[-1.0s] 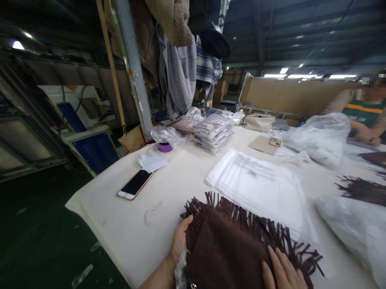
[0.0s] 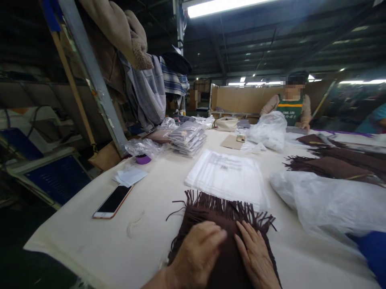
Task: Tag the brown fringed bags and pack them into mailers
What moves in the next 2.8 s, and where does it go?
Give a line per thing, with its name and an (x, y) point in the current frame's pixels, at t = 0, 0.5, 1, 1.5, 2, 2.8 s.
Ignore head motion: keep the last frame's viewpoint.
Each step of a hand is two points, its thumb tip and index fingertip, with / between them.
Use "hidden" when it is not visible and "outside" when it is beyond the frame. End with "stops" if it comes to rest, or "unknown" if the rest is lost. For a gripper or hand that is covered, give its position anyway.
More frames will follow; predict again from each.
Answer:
left hand: (215, 248)/(223, 231) (179, 239)/(180, 234) (206, 252)/(214, 251) (158, 245)/(174, 230) (162, 240)/(164, 246) (182, 257)/(193, 240)

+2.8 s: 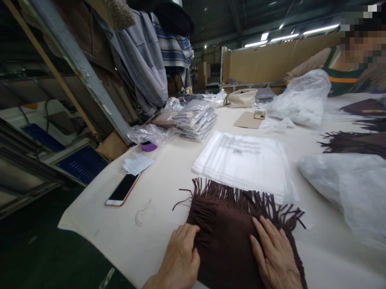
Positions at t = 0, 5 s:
brown fringed bag: (235, 238) (243, 257)
left hand: (187, 252)/(200, 233) outside/(166, 287)
right hand: (251, 241)/(254, 219) outside

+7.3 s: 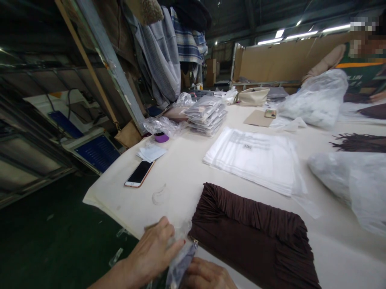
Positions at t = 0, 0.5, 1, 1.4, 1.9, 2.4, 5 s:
plastic-wrapped bag strap: (180, 268) (182, 267) (185, 267) (157, 264) (206, 258) (257, 251) hidden
small brown hang tag: (151, 226) (213, 221) (186, 191) (179, 191) (183, 200) (188, 208) hidden
left hand: (178, 238)/(176, 242) (202, 247)/(206, 241) (173, 206)/(187, 204) (168, 206)/(180, 204) (202, 243)/(212, 238) (175, 219)/(181, 205) unknown

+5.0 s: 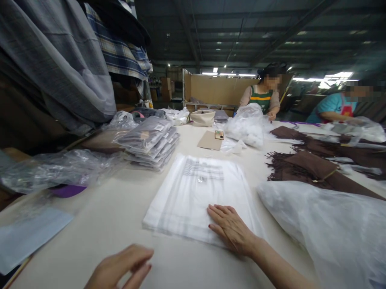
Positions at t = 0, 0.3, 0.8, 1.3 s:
translucent plastic mailer with barcode: (200, 195) (201, 198) (206, 198) (198, 210)
right hand: (210, 225)/(206, 211) (219, 218)/(208, 207) (228, 220)/(217, 216) (258, 253)/(252, 245)

